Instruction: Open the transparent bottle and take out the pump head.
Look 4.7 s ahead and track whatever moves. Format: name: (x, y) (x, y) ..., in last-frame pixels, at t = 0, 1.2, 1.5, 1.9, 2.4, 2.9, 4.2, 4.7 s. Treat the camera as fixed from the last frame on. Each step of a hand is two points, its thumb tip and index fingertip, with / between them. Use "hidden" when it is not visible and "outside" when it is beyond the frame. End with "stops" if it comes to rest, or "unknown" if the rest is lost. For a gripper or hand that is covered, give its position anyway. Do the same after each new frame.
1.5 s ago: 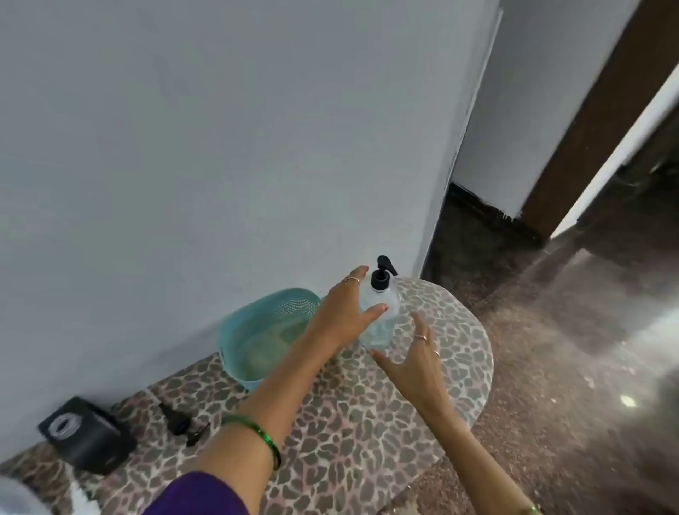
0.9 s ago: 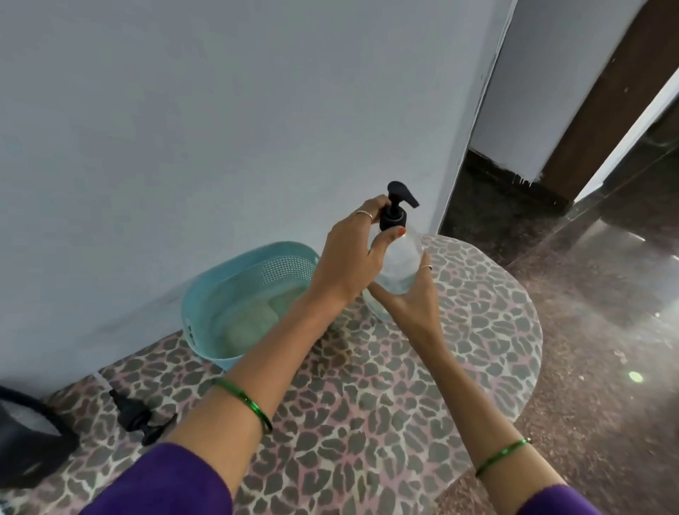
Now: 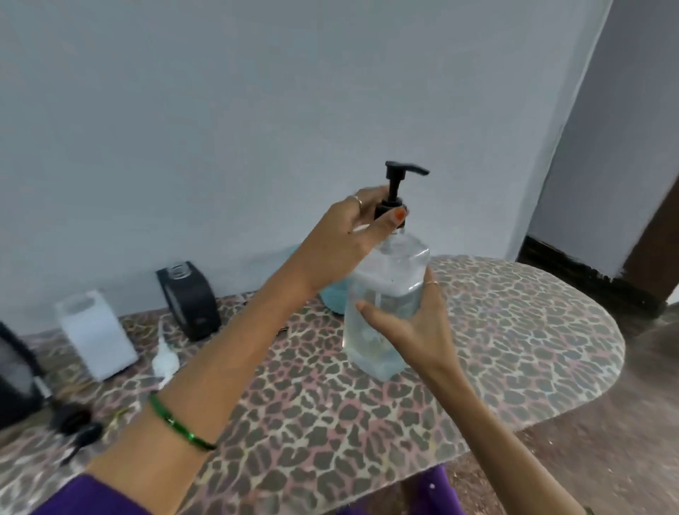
large transparent bottle: (386, 299) (314, 349) (313, 348) (317, 347) (314, 352) (319, 346) (322, 346) (316, 348)
black pump head with long tube: (392, 207) (302, 271) (305, 269) (306, 266) (309, 270) (303, 271) stops
left hand: (398, 213)/(399, 195) (318, 276)/(316, 257) (305, 277)/(315, 261) (325, 273)/(325, 263) (309, 276)/(328, 257) (337, 269)/(323, 271) (330, 276)/(312, 265) (316, 273)/(314, 262)
right hand: (360, 303)/(389, 254) (284, 359)/(315, 304) (286, 359)/(318, 305) (287, 363)/(317, 313) (286, 367)/(318, 306) (285, 361)/(314, 307) (283, 370)/(313, 309) (283, 374)/(316, 307)

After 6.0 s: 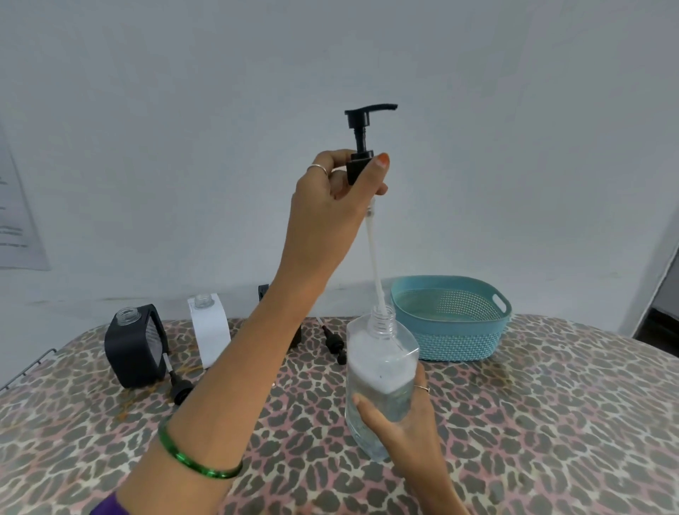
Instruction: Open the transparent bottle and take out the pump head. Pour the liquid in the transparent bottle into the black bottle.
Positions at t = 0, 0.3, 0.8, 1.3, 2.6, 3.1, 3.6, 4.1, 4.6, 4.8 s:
black pump head with long tube: (362, 168) (368, 159) (375, 153) (295, 90) (39, 426) (56, 431) (49, 432) stops
black square bottle: (137, 346) (137, 346) (137, 346) (137, 346) (137, 346) (137, 346) (135, 342) (96, 341) (197, 383) (241, 411)
left hand: (375, 156)/(369, 161) (388, 144)/(376, 153) (398, 145)/(381, 135) (318, 80)/(310, 90) (72, 389)/(43, 434) (72, 373)/(32, 403) (157, 342)/(137, 356) (118, 347)/(88, 339) (193, 404)/(179, 368) (239, 433)/(225, 388)
right hand: (351, 398)/(392, 343) (351, 400)/(391, 344) (351, 403)/(389, 345) (351, 403)/(392, 345) (356, 403)/(390, 345) (356, 404)/(392, 345) (357, 404)/(391, 344) (357, 403)/(391, 346) (353, 403)/(388, 348) (353, 400)/(381, 351)

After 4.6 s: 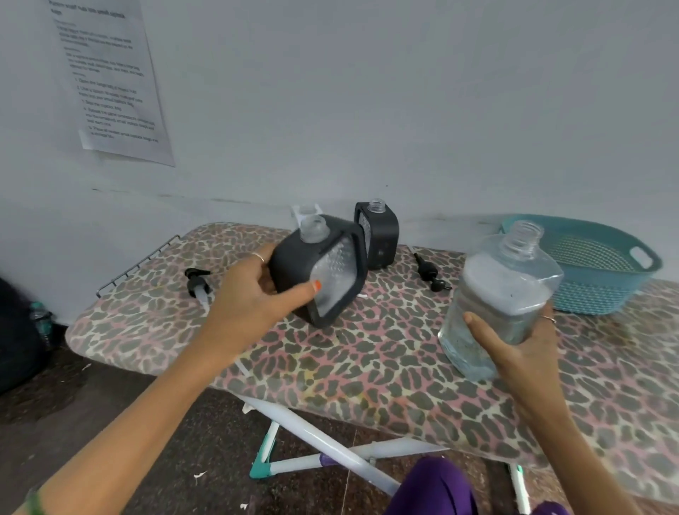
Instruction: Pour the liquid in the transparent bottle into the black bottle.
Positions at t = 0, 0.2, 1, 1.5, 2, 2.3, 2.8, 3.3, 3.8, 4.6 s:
large transparent bottle: (499, 303) (499, 302) (462, 288) (451, 289) (452, 282) (452, 280) (455, 277) stops
black square bottle: (319, 271) (353, 305) (367, 317) stops
left hand: (320, 286)/(308, 252) (355, 322)/(343, 280) (377, 338)/(353, 303) (377, 340)/(352, 306) (379, 338)/(353, 298) (379, 341)/(352, 302) (379, 338)/(352, 302) (377, 339)/(353, 308) (378, 341)/(353, 313) (377, 338)/(355, 318)
right hand: (465, 321)/(507, 276) (464, 319)/(496, 279) (438, 318)/(473, 272) (447, 328)/(470, 260) (439, 310)/(469, 249) (438, 307)/(469, 246) (447, 299)/(471, 242) (449, 298)/(471, 239) (452, 300)/(472, 239) (454, 295)/(472, 236)

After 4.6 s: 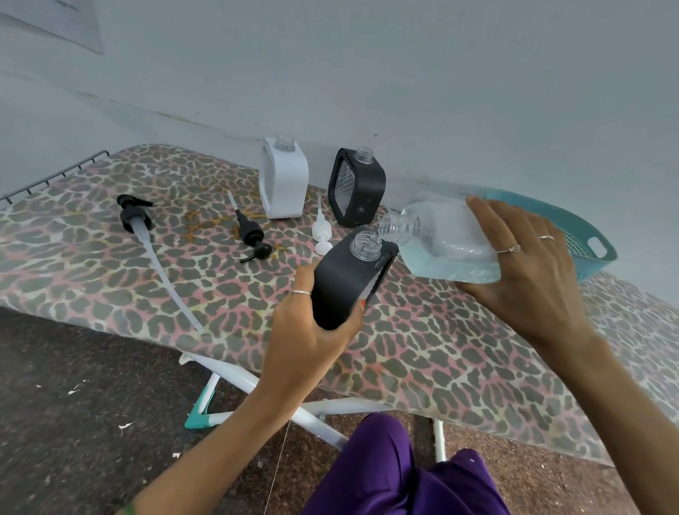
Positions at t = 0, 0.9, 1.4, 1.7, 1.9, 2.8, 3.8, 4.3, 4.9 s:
large transparent bottle: (454, 240) (458, 235) (458, 233) (459, 234) (458, 234) (463, 231) (464, 229) stops
left hand: (362, 301)/(343, 278) (360, 302)/(342, 279) (374, 301)/(339, 278) (371, 302)/(340, 273) (375, 303)/(342, 273) (371, 301)/(345, 258) (366, 298)/(346, 263) (363, 295)/(347, 263) (356, 287)/(347, 262)
right hand: (447, 263)/(476, 203) (452, 258)/(480, 197) (450, 258)/(480, 195) (451, 258)/(479, 195) (450, 262)/(478, 194) (452, 258)/(480, 193) (456, 253)/(483, 190) (457, 254)/(484, 191) (458, 255)/(487, 186)

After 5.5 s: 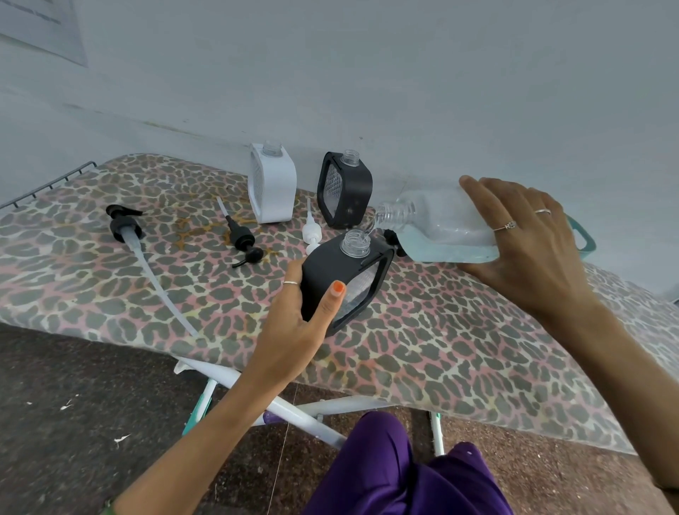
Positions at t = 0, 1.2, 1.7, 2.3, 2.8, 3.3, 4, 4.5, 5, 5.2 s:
large transparent bottle: (454, 223) (457, 221) (459, 219) (459, 218) (457, 221) (455, 222) (452, 221) (446, 225) (430, 230) (463, 241)
right hand: (451, 248)/(473, 179) (452, 251)/(475, 179) (454, 250)/(477, 176) (454, 247)/(476, 175) (455, 245)/(474, 177) (457, 245)/(472, 178) (454, 245)/(470, 175) (449, 252)/(463, 184) (411, 271)/(451, 207) (431, 261)/(479, 226)

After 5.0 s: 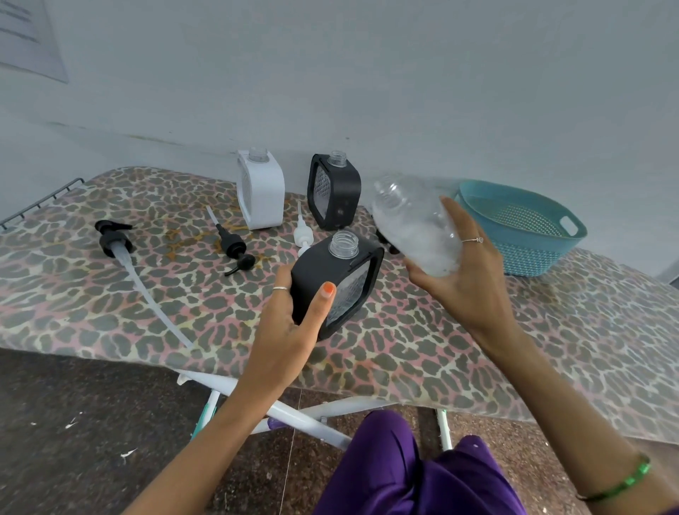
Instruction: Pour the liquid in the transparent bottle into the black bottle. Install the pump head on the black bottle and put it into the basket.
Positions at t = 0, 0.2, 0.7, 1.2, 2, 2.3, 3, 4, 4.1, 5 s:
large transparent bottle: (418, 226) (452, 235) (487, 249) stops
black square bottle: (336, 281) (339, 282) (342, 281) (342, 283) (343, 283) (342, 283) (346, 285) stops
black pump head with short tube: (233, 245) (233, 245) (233, 245) (233, 245) (233, 245) (239, 255) (232, 59) (359, 199) (357, 198) (356, 230)
left hand: (333, 286)/(331, 263) (339, 291)/(329, 260) (352, 301)/(330, 257) (345, 298)/(325, 253) (234, 226)/(247, 204) (214, 258)/(260, 240) (231, 38)/(238, 20) (372, 202)/(373, 180) (371, 198)/(372, 179) (368, 248)/(361, 224)
right hand: (402, 268)/(438, 202) (421, 257)/(467, 219) (453, 256)/(498, 235) (417, 349)/(453, 300) (364, 292)/(368, 258) (359, 295)/(367, 257) (356, 304)/(372, 258) stops

